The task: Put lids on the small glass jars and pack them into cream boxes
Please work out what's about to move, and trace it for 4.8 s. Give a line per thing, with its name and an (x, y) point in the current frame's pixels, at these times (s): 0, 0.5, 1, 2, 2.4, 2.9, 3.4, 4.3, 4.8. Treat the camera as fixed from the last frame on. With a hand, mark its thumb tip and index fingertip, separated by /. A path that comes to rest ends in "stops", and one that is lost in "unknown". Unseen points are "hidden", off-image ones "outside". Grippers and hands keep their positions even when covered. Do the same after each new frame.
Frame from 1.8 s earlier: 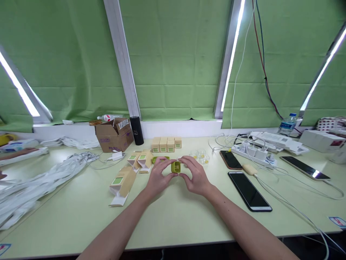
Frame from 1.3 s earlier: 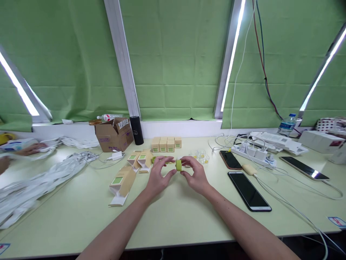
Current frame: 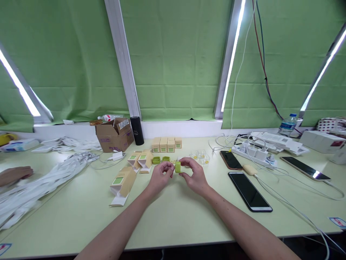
left hand: (176, 166)/(174, 170) (176, 166)/(174, 169) (175, 165)/(174, 169) (176, 171)/(176, 159) (176, 171)/(178, 160) (176, 170)/(177, 160) stops

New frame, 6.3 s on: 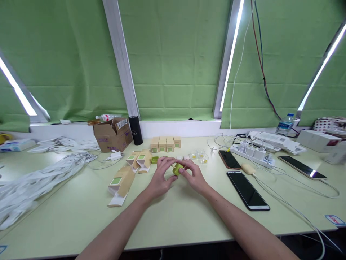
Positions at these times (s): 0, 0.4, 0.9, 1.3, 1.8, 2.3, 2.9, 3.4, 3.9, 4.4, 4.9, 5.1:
green square lid: (177, 170) (172, 162) (170, 161) (169, 160) (168, 160) (171, 162) (173, 164) (174, 165) (174, 166) (175, 165) (173, 164) (171, 162)
white inner cap: hidden (186, 163) (186, 162) (188, 159) (184, 159) (184, 161) (180, 164) (179, 166) (179, 166) (179, 166) (177, 166) (175, 164)
left hand: (178, 175)/(180, 163) (173, 167)/(171, 156) (170, 165)/(170, 155) (168, 164)/(168, 156) (168, 162)/(169, 159) (170, 161)/(172, 165) (173, 163)/(172, 159) (176, 166)/(173, 161) (177, 168)/(172, 166) (179, 172)/(176, 158) (176, 170)/(176, 158) (175, 167)/(175, 159)
right hand: (179, 169)/(176, 163) (189, 162)/(185, 158) (190, 166)/(187, 162) (187, 160)/(187, 157) (186, 160)/(184, 158) (183, 164)/(183, 157) (180, 163)/(179, 159) (179, 164)/(177, 160) (178, 165)/(176, 162) (179, 164)/(178, 162) (179, 165)/(179, 164) (176, 171)/(177, 161)

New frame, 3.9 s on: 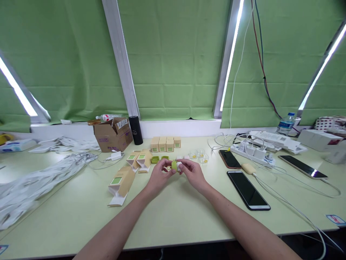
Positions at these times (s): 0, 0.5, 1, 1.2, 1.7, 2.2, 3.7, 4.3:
left hand: (178, 168)/(173, 166) (179, 172)/(176, 158) (176, 170)/(176, 158) (175, 167)/(175, 158) (178, 168)/(181, 165) (178, 167)/(181, 161) (179, 167)/(177, 159) (179, 167)/(178, 159)
right hand: (178, 164)/(176, 162) (180, 164)/(178, 162) (179, 165)/(179, 164) (176, 171)/(177, 161) (178, 173)/(173, 165) (178, 171)/(173, 163) stops

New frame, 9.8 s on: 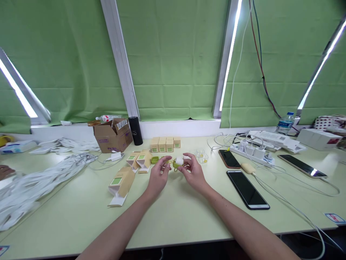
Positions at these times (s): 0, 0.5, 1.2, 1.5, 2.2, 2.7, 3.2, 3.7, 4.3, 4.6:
green square lid: (176, 165) (177, 168) (168, 158) (169, 158) (167, 158) (167, 158) (166, 157) (167, 157) (171, 161) (173, 163)
white inner cap: (179, 161) (179, 163) (170, 162) (171, 162) (169, 161) (169, 161) (168, 160) (169, 161) (173, 165) (174, 167)
small clear glass jar: (204, 158) (204, 158) (204, 158) (202, 160) (183, 163) (182, 163) (181, 166) (177, 169) (174, 173) (174, 173)
left hand: (171, 163)/(172, 157) (175, 172)/(179, 162) (167, 158)/(169, 162) (167, 158)/(169, 161) (165, 157)/(169, 162) (165, 158)/(169, 161) (164, 157)/(167, 160) (165, 157)/(166, 161) (169, 159)/(170, 165) (172, 161)/(171, 167)
right hand: (179, 166)/(183, 156) (180, 161)/(182, 160) (200, 159)/(207, 151) (201, 160)/(208, 156) (180, 168)/(184, 159) (178, 170)/(182, 159) (182, 173)/(179, 160) (177, 173)/(176, 166) (175, 177)/(173, 170) (175, 177)/(173, 170)

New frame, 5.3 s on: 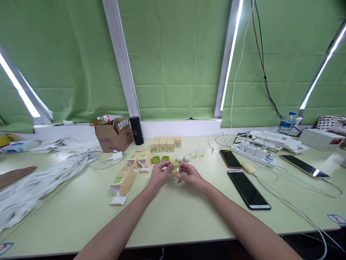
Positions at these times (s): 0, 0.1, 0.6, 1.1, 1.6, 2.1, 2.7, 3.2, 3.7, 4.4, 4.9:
green square lid: (175, 166) (175, 167) (179, 164) (177, 163) (177, 164) (187, 155) (180, 166) (179, 170) stops
small clear glass jar: (175, 173) (175, 173) (180, 166) (178, 166) (178, 167) (188, 160) (181, 171) (179, 175) stops
open cream box with green label: (123, 183) (123, 183) (123, 183) (123, 183) (123, 183) (123, 183) (123, 183) (123, 183) (123, 183) (125, 177) (166, 152)
left hand: (174, 163)/(174, 167) (171, 161)/(174, 165) (172, 162)/(172, 160) (176, 164)/(174, 160) (177, 168)/(172, 163) (172, 163)/(171, 161) (172, 165)/(172, 165) (171, 166)/(171, 166) (157, 154)/(157, 152) (125, 182)/(120, 172) (165, 159)/(160, 147)
right hand: (176, 176)/(174, 169) (176, 175)/(175, 168) (179, 168)/(178, 161) (177, 170)/(179, 160) (176, 175)/(177, 159) (193, 156)/(187, 158) (177, 174)/(181, 163) (176, 179)/(181, 168) (178, 181)/(181, 170) (178, 186)/(182, 165) (183, 165)/(182, 156)

